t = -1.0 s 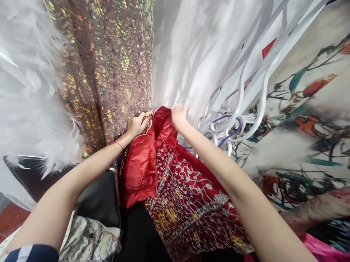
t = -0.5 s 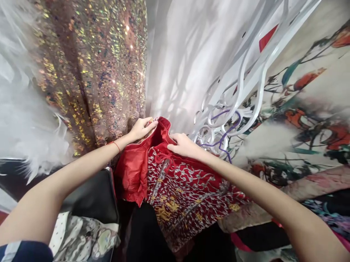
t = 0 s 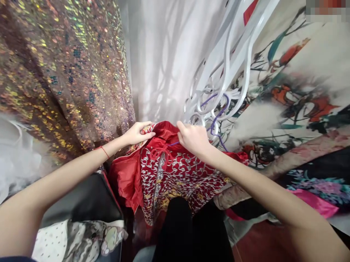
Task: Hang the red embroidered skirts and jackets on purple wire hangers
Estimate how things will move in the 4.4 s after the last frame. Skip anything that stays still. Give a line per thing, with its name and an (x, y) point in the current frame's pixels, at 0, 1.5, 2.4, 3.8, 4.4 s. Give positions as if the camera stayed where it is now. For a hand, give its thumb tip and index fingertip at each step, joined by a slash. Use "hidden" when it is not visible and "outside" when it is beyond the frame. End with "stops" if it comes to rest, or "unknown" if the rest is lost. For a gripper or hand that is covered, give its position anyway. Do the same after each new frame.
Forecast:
red embroidered jacket with satin lining: (134, 166) (152, 185) (163, 176) (139, 152) (199, 148)
red embroidered skirt: (180, 176) (197, 185) (198, 185) (192, 185) (194, 190)
purple wire hanger: (189, 142) (214, 129) (207, 130) (204, 128) (212, 132)
left hand: (156, 135)/(154, 133) (179, 136)/(170, 141) (191, 130)/(181, 133) (141, 119)/(140, 119) (156, 152)/(150, 156)
right hand: (180, 132)/(178, 131) (237, 137)/(230, 137) (217, 153)/(216, 155) (219, 152)/(217, 157) (257, 143)/(247, 147)

